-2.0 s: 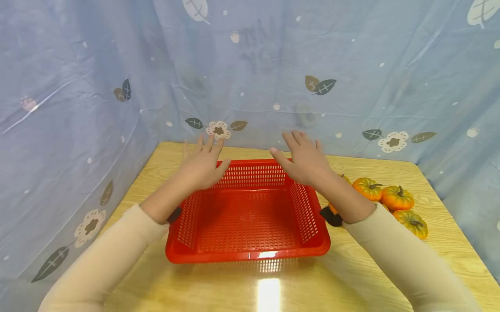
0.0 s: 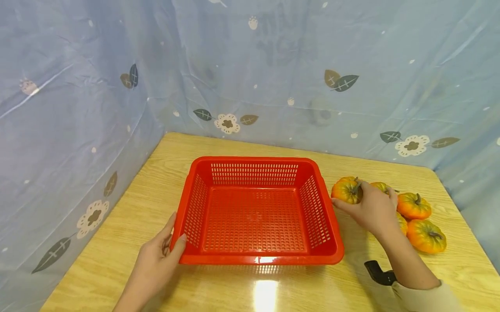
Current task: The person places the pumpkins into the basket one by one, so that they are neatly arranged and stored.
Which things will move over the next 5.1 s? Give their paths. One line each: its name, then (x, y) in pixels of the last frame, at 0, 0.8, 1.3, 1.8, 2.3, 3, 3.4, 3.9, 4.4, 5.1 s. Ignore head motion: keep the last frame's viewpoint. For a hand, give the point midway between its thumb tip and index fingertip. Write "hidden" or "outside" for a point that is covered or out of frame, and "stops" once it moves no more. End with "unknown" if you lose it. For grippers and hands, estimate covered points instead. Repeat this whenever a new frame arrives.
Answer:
small orange pumpkin: (348, 192) (290, 144) (243, 155) (222, 177) (218, 189) stops
right hand: (346, 193) (286, 147) (240, 160) (219, 182) (217, 192) (215, 196) (216, 193) (229, 160) (310, 116) (362, 153)

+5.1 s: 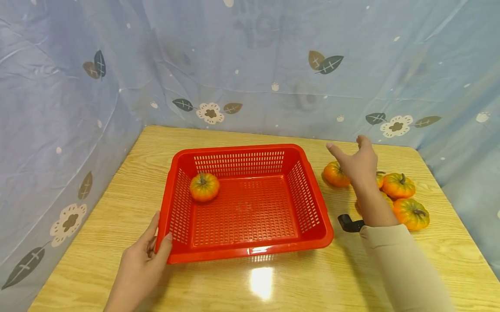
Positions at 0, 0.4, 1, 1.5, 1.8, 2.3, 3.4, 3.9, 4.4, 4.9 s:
small orange pumpkin: (337, 174) (337, 174) (336, 173) (335, 173) (335, 173) (331, 159) (291, 124) (255, 137) (235, 153) (230, 168)
right hand: (349, 138) (346, 155) (342, 166) (340, 171) (341, 171) (335, 158) (294, 120) (256, 136) (236, 154) (232, 170)

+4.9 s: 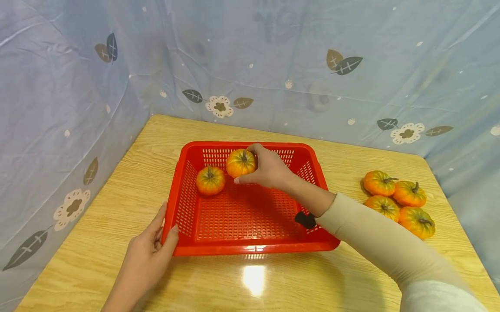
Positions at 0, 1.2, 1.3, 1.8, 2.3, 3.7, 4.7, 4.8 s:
small orange pumpkin: (241, 164) (240, 179) stops
right hand: (241, 167) (241, 184) (241, 185) (243, 185) (251, 167) (381, 145) (392, 197) (391, 199)

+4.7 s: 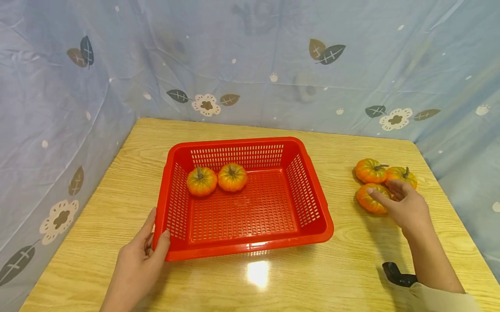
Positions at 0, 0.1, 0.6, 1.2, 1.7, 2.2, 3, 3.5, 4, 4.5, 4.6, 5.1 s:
small orange pumpkin: (373, 198) (373, 198) (372, 199) (368, 199) (366, 179) (349, 153) (308, 136) (285, 141) (272, 152) (267, 160) (266, 162) (263, 171)
right hand: (383, 185) (382, 187) (377, 196) (373, 196) (372, 179) (353, 151) (309, 135) (283, 142) (272, 152) (267, 161) (267, 163) (264, 172)

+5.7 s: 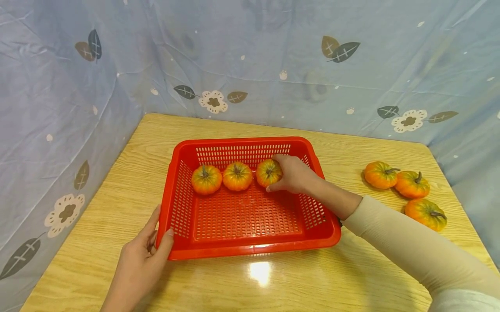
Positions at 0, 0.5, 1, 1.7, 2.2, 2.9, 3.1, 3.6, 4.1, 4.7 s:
right hand: (270, 175) (272, 176) (274, 178) (279, 173) (288, 160) (366, 127) (383, 136) (395, 155) (389, 166) (384, 172)

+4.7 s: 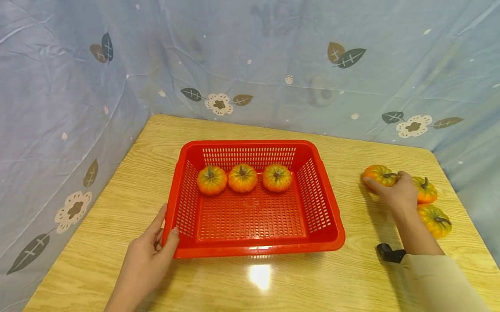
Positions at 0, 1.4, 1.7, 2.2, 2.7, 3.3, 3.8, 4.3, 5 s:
small orange pumpkin: (379, 179) (362, 147) (351, 126) (312, 113) (251, 135) (215, 189) (211, 209) (210, 218) (209, 218)
right hand: (389, 176) (368, 146) (355, 125) (313, 113) (252, 137) (214, 191) (211, 210) (208, 220) (210, 216)

